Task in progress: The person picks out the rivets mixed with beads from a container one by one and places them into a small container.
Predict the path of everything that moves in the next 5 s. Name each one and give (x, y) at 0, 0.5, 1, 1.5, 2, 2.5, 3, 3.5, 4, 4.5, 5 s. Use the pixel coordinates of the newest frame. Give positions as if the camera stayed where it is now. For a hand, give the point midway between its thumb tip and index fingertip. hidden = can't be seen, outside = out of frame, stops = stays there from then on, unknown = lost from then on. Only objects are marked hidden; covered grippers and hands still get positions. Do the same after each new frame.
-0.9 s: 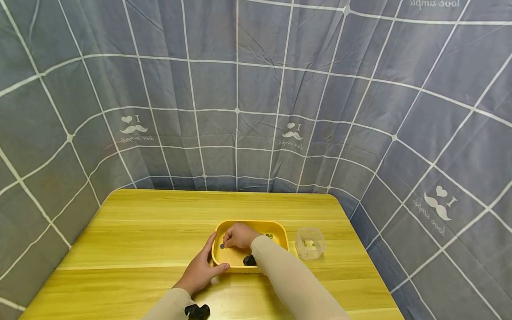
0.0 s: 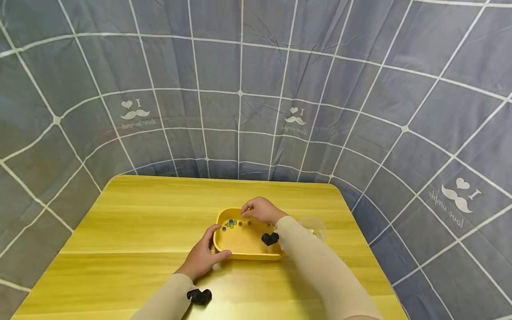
small metal rivet: (242, 214) (277, 210) (300, 218) (307, 219) (310, 222) (312, 224) (312, 226) (310, 223) (308, 221) (303, 220) (303, 222)
left hand: (224, 238) (222, 239) (222, 239) (222, 239) (221, 239) (221, 238) (221, 237) (219, 231) (217, 226) unknown
right hand: (239, 217) (273, 211) (297, 218) (304, 219) (307, 222) (309, 224) (310, 226) (308, 223) (306, 222) (301, 221) (300, 221)

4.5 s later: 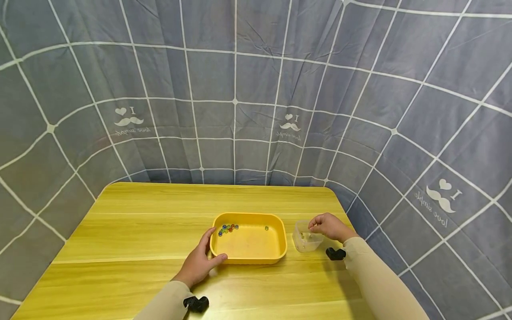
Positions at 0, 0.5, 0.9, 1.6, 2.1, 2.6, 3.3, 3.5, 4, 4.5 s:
right hand: (307, 231) (307, 232) (308, 233) (308, 231) (308, 231) (304, 227) (253, 219) (241, 223) (229, 231) (225, 233)

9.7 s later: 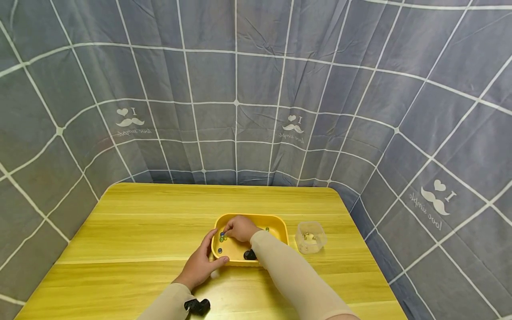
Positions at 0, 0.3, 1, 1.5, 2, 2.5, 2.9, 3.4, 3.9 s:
small metal rivet: hidden hidden (232, 243) (236, 241) (238, 239) (238, 234) (240, 233) (243, 231) (246, 229)
left hand: (220, 243) (220, 243) (227, 251) (228, 250) (228, 251) (225, 247) stops
right hand: (221, 236) (222, 236) (228, 243) (232, 242) (235, 240) (236, 236) (237, 234) (240, 231) (242, 229)

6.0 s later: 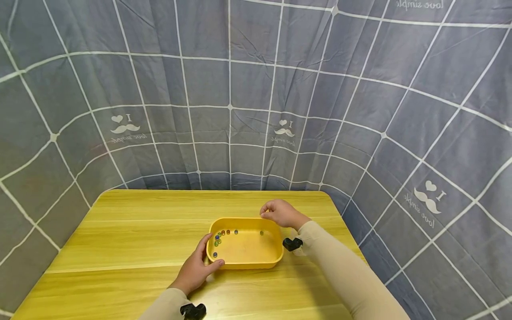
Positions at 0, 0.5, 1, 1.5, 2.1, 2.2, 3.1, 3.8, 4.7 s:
small metal rivet: (262, 216) (273, 215) (284, 212) (291, 213) (301, 221) (302, 222) (306, 229) stops
right hand: (258, 216) (270, 216) (281, 213) (289, 213) (299, 222) (300, 223) (304, 230) stops

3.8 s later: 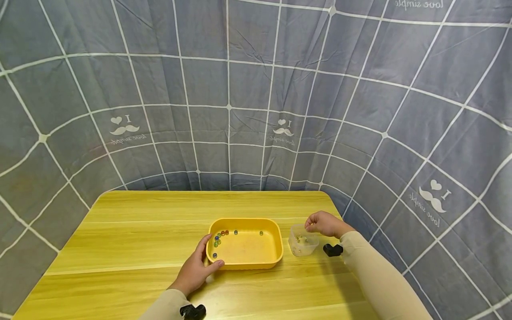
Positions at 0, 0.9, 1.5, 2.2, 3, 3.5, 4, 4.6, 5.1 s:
right hand: (304, 231) (303, 229) (304, 228) (303, 228) (286, 222) (247, 225) (223, 237) (221, 242) (217, 246)

